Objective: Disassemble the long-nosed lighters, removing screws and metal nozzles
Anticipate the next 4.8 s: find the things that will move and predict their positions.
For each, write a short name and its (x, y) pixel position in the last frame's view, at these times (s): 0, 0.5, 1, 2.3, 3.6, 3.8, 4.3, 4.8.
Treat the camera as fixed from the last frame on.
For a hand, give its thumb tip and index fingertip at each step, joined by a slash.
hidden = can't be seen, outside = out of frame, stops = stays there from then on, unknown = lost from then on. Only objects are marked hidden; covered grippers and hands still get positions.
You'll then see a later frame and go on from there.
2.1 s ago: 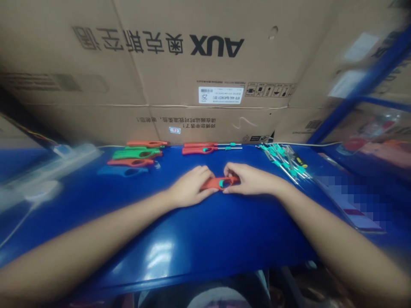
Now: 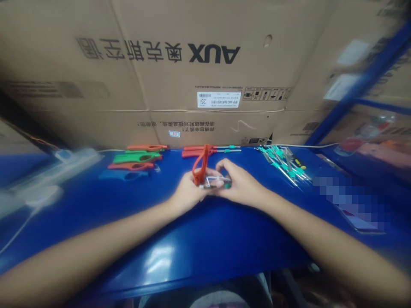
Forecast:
orange lighter casing: (204, 175) (211, 181) (214, 185) (205, 193) (131, 163) (126, 163) stops
red long-nosed lighter casing: (196, 153) (196, 153) (196, 153) (196, 153) (198, 187) (196, 196) (204, 206) (203, 195)
metal nozzle with green collar: (225, 181) (235, 182) (262, 151) hidden hidden hidden hidden hidden
metal nozzle with green collar: (228, 151) (228, 151) (228, 151) (228, 151) (240, 177) (242, 182) (250, 196) (247, 192)
left hand: (224, 184)/(220, 178) (216, 195)/(215, 179) (210, 194)/(214, 184) (189, 199)/(202, 193) (136, 163)/(138, 155) (162, 185)/(168, 175) (204, 214)/(207, 200) (206, 201)/(206, 192)
right hand: (211, 192)/(217, 177) (229, 194)/(227, 188) (256, 155)/(261, 157) (230, 159)/(227, 148) (211, 191)/(210, 181) (210, 208)/(213, 193) (215, 216)/(216, 200) (216, 202)/(215, 187)

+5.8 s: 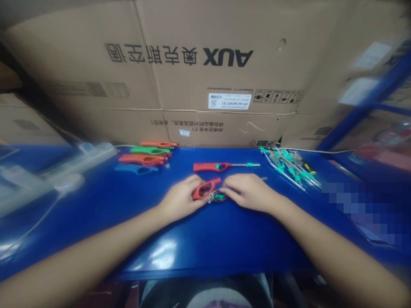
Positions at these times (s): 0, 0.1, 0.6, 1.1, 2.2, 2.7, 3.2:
metal nozzle with green collar: (249, 181) (250, 181) (239, 178) (233, 181) (235, 197) (263, 156) (281, 153)
left hand: (209, 197)/(205, 193) (209, 195)/(201, 196) (198, 186)/(190, 190) (210, 185)/(206, 183) (203, 205)/(210, 190) (200, 204)/(202, 181) (200, 204)/(199, 191)
right hand: (222, 190)/(229, 195) (223, 188)/(230, 194) (230, 177)/(230, 182) (221, 187)/(225, 184) (217, 208)/(225, 204) (249, 160)/(255, 162) (275, 156)/(280, 150)

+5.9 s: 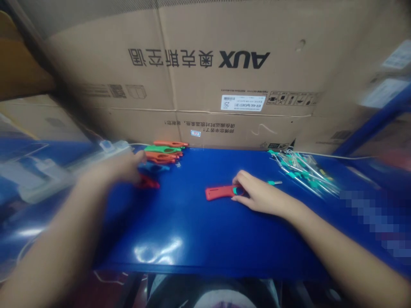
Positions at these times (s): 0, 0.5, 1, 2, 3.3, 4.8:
red long-nosed lighter casing: (224, 192) (229, 201) (228, 203) (222, 192) (213, 183) (215, 186)
metal nozzle with green collar: (265, 184) (272, 193) (270, 195) (267, 197) (244, 185) (251, 191)
left hand: (142, 182)/(144, 165) (146, 181)/(143, 176) (223, 219)/(226, 202) (220, 197)/(223, 190) (212, 188)/(211, 180) (217, 196)/(218, 184)
right hand: (234, 198)/(235, 189) (242, 208)/(242, 197) (240, 213)/(241, 200) (223, 204)/(229, 191) (236, 185)/(237, 187) (237, 192)/(232, 193)

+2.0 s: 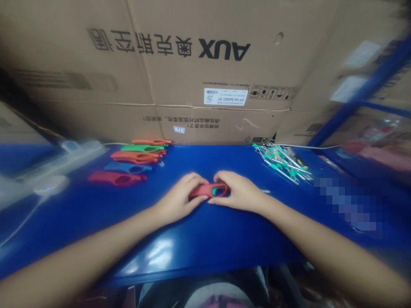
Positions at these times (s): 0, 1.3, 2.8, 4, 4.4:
red long-nosed lighter casing: (208, 190) (199, 182) (201, 185) (205, 188) (206, 189)
metal nozzle with green collar: (252, 191) (229, 181) (236, 186) (279, 149) (281, 153)
left hand: (207, 195)/(209, 188) (198, 186)/(197, 178) (203, 195)/(204, 182) (196, 196)/(203, 186) (203, 196)/(210, 182)
right hand: (210, 202)/(215, 188) (222, 182)/(223, 184) (223, 188)/(218, 189) (281, 152)/(282, 145) (274, 155)/(272, 148)

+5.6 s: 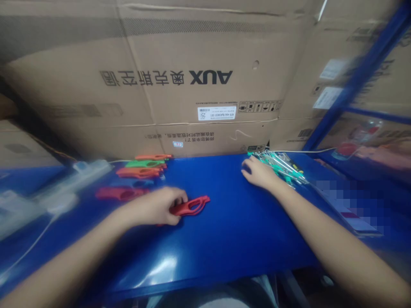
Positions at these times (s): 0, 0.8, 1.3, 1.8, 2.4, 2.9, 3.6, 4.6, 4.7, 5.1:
orange lighter casing: (138, 171) (138, 171) (138, 171) (143, 173) (144, 174) (167, 175) (206, 198) (206, 194) stops
red long-nosed lighter casing: (189, 207) (154, 155) (149, 155) stops
left hand: (176, 218)/(185, 210) (148, 157)/(150, 152) (193, 193)/(182, 199) (151, 172)/(149, 171) (149, 175)/(143, 180) (167, 179)/(167, 182) (198, 204)/(202, 189) (198, 200)/(201, 193) (198, 201)/(201, 193) (198, 206)/(205, 199)
right hand: (243, 170)/(242, 166) (236, 174)/(233, 170) (214, 189)/(225, 199) (219, 195)/(217, 194) (221, 197)/(217, 195) (217, 196)/(210, 187) (220, 206)/(227, 203) (225, 204)/(237, 203) (225, 204)/(231, 199) (219, 200)/(220, 199)

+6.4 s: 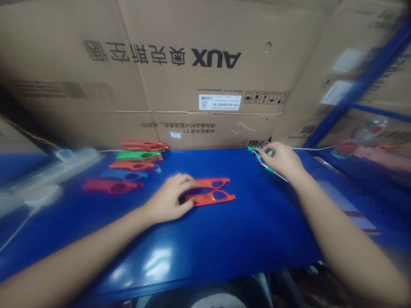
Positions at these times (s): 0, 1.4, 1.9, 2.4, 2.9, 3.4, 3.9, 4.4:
orange lighter casing: (207, 183) (195, 183) stops
orange casing half: (209, 198) (195, 197) (197, 198) stops
metal nozzle with green collar and wires: (270, 153) (233, 174) (218, 197) (214, 201) (221, 190) (220, 191) (219, 187) (221, 182)
left hand: (193, 198)/(201, 188) (189, 202)/(190, 191) (204, 202)/(206, 195) (202, 207)/(203, 206) (196, 201)/(198, 199) (199, 200)/(204, 194) (196, 189)/(199, 173) (195, 191)/(201, 188)
right hand: (261, 153)/(262, 156) (230, 177)/(231, 175) (216, 203)/(213, 201) (216, 207)/(210, 203) (230, 192)/(227, 193) (224, 196)/(225, 193) (225, 190)/(226, 188) (234, 181)/(229, 181)

